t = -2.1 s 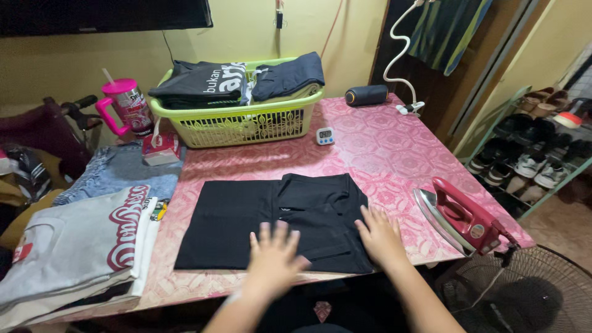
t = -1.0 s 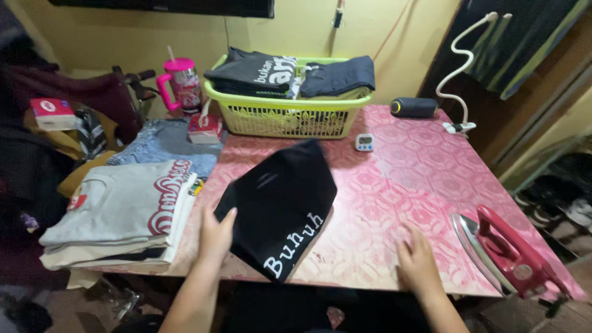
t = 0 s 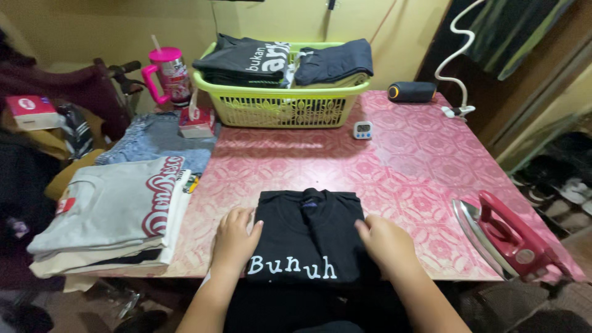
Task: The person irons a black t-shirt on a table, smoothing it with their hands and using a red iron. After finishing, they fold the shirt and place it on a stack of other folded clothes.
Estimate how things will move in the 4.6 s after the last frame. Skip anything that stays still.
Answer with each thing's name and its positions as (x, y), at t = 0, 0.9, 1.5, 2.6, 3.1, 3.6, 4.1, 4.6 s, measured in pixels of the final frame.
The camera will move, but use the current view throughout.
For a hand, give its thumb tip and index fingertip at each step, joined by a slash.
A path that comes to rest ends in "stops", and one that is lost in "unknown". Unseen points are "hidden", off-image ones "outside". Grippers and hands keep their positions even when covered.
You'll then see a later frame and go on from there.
black t-shirt with white 'Bunuh' lettering: (308, 239) (311, 235) (311, 240) (337, 252) (324, 246) (189, 202) (101, 192) (106, 196)
left hand: (260, 224)/(252, 211) (284, 222)/(276, 203) (313, 286)/(304, 242) (309, 234)/(296, 216) (293, 222)/(283, 212) (180, 160)/(172, 149) (157, 183)/(128, 170) (159, 198)/(133, 184)
right hand: (359, 225)/(369, 233) (346, 227)/(353, 207) (328, 263)/(327, 229) (384, 238)/(373, 245) (354, 235)/(360, 214) (298, 254)/(300, 223) stops

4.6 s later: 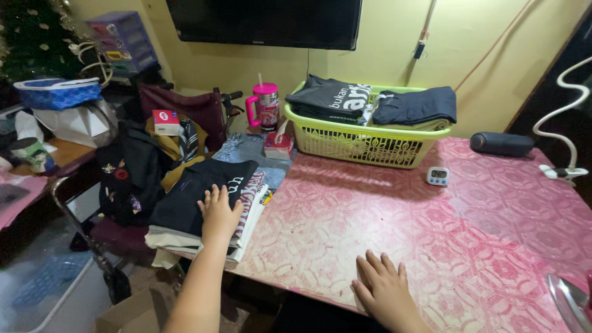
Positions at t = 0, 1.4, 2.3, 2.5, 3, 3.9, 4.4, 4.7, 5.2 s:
black t-shirt with white 'Bunuh' lettering: (204, 192) (221, 183) (205, 188) stops
dark gray t-shirt with white 'bukan' print: (331, 96) (331, 96) (333, 93) (331, 91) (386, 96) (409, 106) stops
black t-shirt with green and blue graphic: hidden hidden (388, 73) (388, 73) (388, 73) (344, 91) (360, 125) (359, 205) (363, 221)
left hand: (240, 202)/(223, 187) (252, 201)/(237, 179) (365, 106)/(356, 96) (361, 84)/(353, 85) (432, 80)/(427, 84) (351, 100)/(343, 97) (324, 147)/(321, 138) (329, 218)/(332, 208) (324, 257)/(338, 244)
right hand: (357, 283)/(361, 256) (377, 189)/(375, 190) (377, 186)/(372, 189) (375, 185)/(371, 188) (373, 186)/(370, 191) (375, 185)/(370, 188) (376, 184)/(371, 188) (376, 186)/(374, 189) (394, 195)/(381, 195)

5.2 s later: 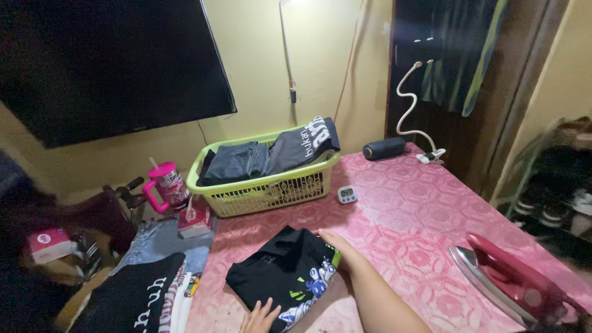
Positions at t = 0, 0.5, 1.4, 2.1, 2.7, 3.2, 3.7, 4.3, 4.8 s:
black t-shirt with green and blue graphic: (285, 276) (300, 308) outside outside outside outside (313, 319) outside (338, 301)
left hand: (276, 320)/(285, 299) outside/(326, 330) (275, 310)/(281, 302) (285, 304)/(290, 295) (290, 312)/(296, 303) (333, 310)/(344, 292) (238, 295)/(236, 274) outside/(316, 298) (346, 305)/(323, 271)
right hand: (313, 230)/(304, 234) (361, 275)/(360, 258) (343, 315)/(341, 286) (344, 315)/(342, 287) (342, 314)/(333, 293) (350, 289)/(335, 278) (412, 245)/(405, 236) (356, 300)/(355, 273) (361, 277)/(361, 253)

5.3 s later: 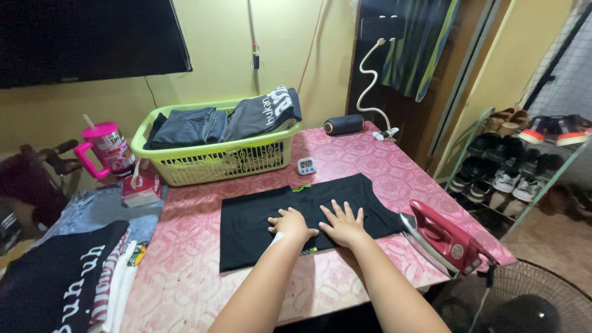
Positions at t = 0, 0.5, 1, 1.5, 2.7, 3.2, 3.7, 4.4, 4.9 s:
black t-shirt with green and blue graphic: (305, 220) (312, 214) (292, 210) (292, 212) (300, 214) (316, 223) (320, 226) (311, 227) (316, 227)
red iron: (442, 240) (442, 240) (442, 240) (442, 240) (442, 240) (442, 240) (442, 240) (309, 273) (317, 284)
left hand: (316, 232)/(288, 207) (251, 210)/(245, 203) (243, 230)/(233, 209) (257, 250)/(246, 230) (251, 249)/(250, 238) (265, 232)/(257, 213) (223, 245)/(209, 229) (197, 244)/(196, 242) (208, 231)/(205, 229)
right hand: (321, 227)/(322, 207) (331, 215)/(332, 199) (354, 204)/(355, 191) (399, 203)/(420, 185) (375, 227)/(378, 215) (370, 215)/(373, 199) (379, 222)/(390, 203) (324, 265)/(328, 253) (330, 276)/(328, 260)

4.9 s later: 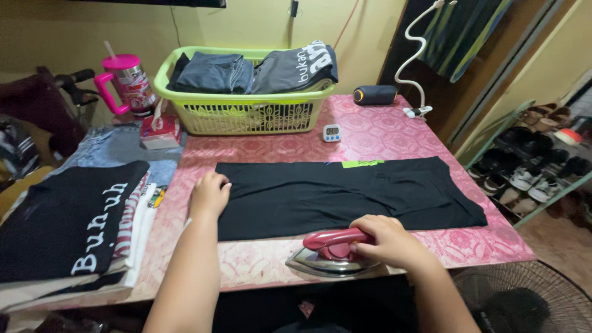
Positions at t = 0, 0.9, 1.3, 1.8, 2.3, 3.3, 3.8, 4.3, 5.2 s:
black t-shirt with green and blue graphic: (344, 197) (342, 194) (340, 194) (353, 206) (346, 199) stops
red iron: (337, 253) (340, 254) (340, 254) (340, 254) (342, 256) (279, 226) (351, 217) (290, 230) (331, 222)
left hand: (229, 183)/(225, 181) (250, 183)/(253, 169) (259, 190)/(243, 171) (238, 233)/(227, 209) (223, 228)/(220, 208) (216, 231)/(212, 210) (216, 231)/(214, 209) (207, 229)/(211, 212) (211, 234)/(210, 211)
right hand: (354, 248)/(354, 232) (361, 201)/(361, 182) (360, 201)/(361, 181) (381, 200)/(378, 184) (358, 248)/(352, 229) (294, 215)/(290, 201) (372, 207)/(368, 192) (307, 215)/(299, 201) (350, 211)/(345, 199)

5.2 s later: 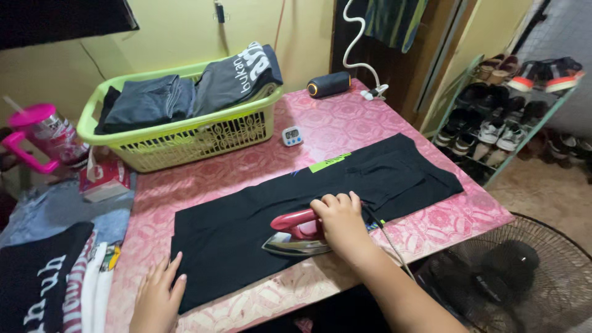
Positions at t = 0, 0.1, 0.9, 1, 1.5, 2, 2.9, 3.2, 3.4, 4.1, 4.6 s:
red iron: (307, 232) (286, 239) (342, 217) (344, 215) (217, 287) (312, 249) (258, 262) (323, 228) (325, 234) stops
left hand: (184, 277)/(178, 252) (183, 274)/(178, 251) (179, 276)/(174, 255) (181, 276)/(176, 254) (173, 277)/(170, 260) (179, 277)/(174, 257) (178, 278)/(173, 258) (179, 277)/(175, 258) (179, 288)/(176, 269) outside outside
right hand: (322, 218)/(314, 207) (300, 224)/(294, 215) (357, 202)/(349, 197) (361, 199)/(352, 194) (236, 264)/(226, 255) (328, 230)/(321, 226) (280, 243)/(258, 228) (340, 216)/(324, 198) (342, 224)/(317, 191) outside (334, 310)/(337, 303)

